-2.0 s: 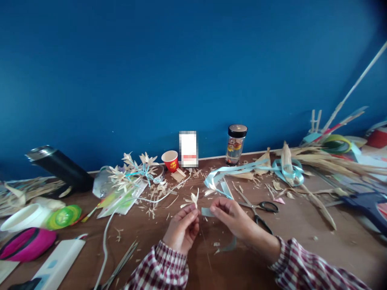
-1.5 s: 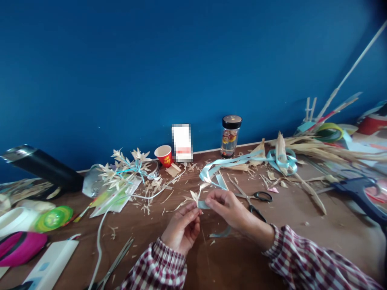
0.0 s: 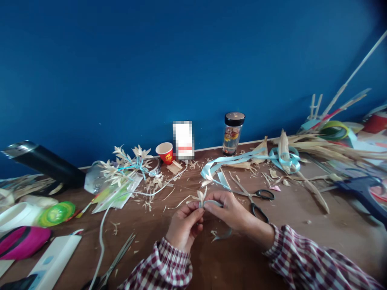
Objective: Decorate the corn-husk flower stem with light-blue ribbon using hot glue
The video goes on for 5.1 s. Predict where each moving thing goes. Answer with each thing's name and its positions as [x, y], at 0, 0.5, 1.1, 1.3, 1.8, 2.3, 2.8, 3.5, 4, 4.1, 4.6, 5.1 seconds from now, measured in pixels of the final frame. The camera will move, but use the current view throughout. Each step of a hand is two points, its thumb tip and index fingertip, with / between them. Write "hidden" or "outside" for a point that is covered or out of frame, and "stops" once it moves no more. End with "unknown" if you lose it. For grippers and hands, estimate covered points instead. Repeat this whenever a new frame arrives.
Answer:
short light-blue ribbon strip: [215, 203] [214, 203] [214, 203] [214, 202] [212, 203] [219, 244] [222, 240] [220, 235] [219, 236] [219, 237] [220, 233] [220, 237]

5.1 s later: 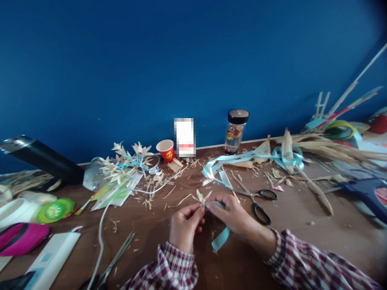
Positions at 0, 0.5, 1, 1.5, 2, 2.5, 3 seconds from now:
corn-husk flower on thin stem: [204, 205] [203, 206] [202, 206] [202, 207] [203, 208] [203, 207] [195, 208]
short light-blue ribbon strip: [221, 238] [223, 240] [223, 241] [224, 241] [228, 236] [233, 237] [215, 212]
left hand: [206, 206]/[203, 205] [207, 206]/[204, 207] [205, 207]/[204, 209] [204, 207]/[204, 208] [206, 210]/[204, 210] [208, 209]/[203, 206] [198, 209]/[195, 207]
right hand: [207, 204]/[205, 209] [208, 202]/[207, 208] [206, 204]/[205, 209] [207, 204]/[205, 208] [211, 204]/[210, 209] [216, 205]/[211, 205] [216, 214]/[213, 208]

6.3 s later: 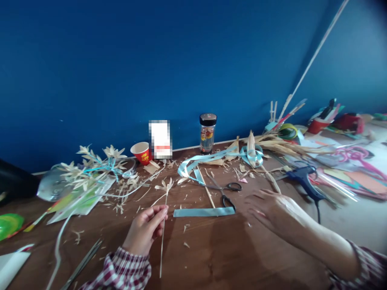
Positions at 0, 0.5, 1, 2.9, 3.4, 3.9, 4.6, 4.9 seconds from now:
corn-husk flower on thin stem: [165, 211] [158, 208] [156, 209] [158, 210] [158, 212] [159, 212] [157, 211] [151, 209]
blue hot glue gun: [303, 177] [303, 177] [303, 175] hidden [281, 187] [256, 189] [211, 193] [218, 190]
left hand: [168, 208]/[167, 208] [164, 207]/[160, 205] [163, 206]/[155, 204] [162, 212]/[160, 209] [162, 212]/[160, 209] [161, 212]/[161, 210] [162, 221]/[165, 217] [180, 233]/[182, 220]
right hand: [251, 208]/[246, 210] [302, 194]/[302, 189] [308, 189]/[309, 179] unknown

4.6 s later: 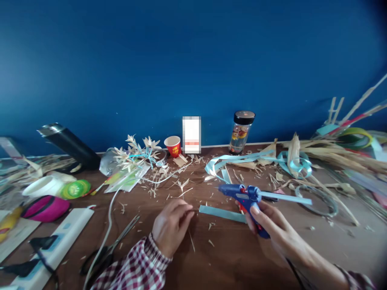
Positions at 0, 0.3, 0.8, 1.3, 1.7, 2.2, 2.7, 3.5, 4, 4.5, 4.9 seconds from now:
blue hot glue gun: [246, 197] [255, 196] [233, 209] [227, 215] [228, 215] [228, 215] [229, 215] [225, 215] [228, 214] stops
left hand: [191, 213]/[193, 210] [206, 229]/[209, 217] [208, 235]/[209, 220] [207, 234]/[208, 220] [203, 227]/[204, 216] stops
right hand: [251, 206]/[249, 221] [257, 204]/[253, 222] [238, 217]/[244, 239] [236, 223]/[243, 244] [235, 222]/[244, 244] [235, 223]/[242, 243] [236, 223]/[243, 244] [232, 223]/[242, 244] [233, 221]/[242, 241] [234, 225]/[242, 243] [235, 223]/[240, 240]

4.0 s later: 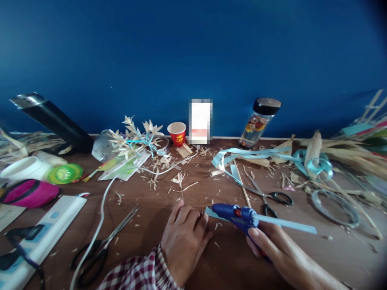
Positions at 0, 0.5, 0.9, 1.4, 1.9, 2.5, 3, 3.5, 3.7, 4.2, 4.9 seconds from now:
left hand: [209, 229]/[209, 217] [209, 229]/[209, 218] [209, 229]/[209, 218] [208, 229]/[209, 217] [209, 230]/[209, 217] [209, 231]/[209, 218] [227, 255]/[220, 231] outside/[240, 232] [255, 268]/[240, 233] [240, 250]/[239, 231] [243, 253]/[239, 233]

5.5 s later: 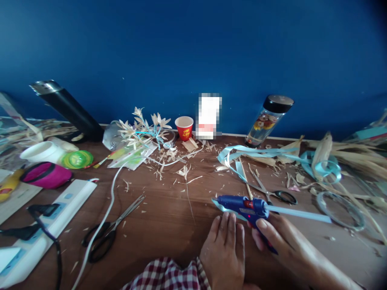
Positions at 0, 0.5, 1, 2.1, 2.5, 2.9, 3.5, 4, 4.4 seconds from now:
blue hot glue gun: [248, 209] [251, 209] [251, 208] [247, 208] [246, 209] [251, 209] [323, 203] outside [362, 219]
left hand: [240, 245]/[241, 224] [246, 246]/[242, 225] outside/[242, 222] outside/[243, 223] outside/[243, 222] outside/[244, 223] outside/[243, 224] [259, 281]/[245, 226] outside/[243, 224]
right hand: [255, 220]/[264, 246] [260, 220]/[264, 245] [260, 218]/[264, 240] [255, 218]/[264, 243] [254, 217]/[263, 243] [258, 218]/[267, 245] [319, 215]/[305, 206] [386, 244]/[386, 229] unknown

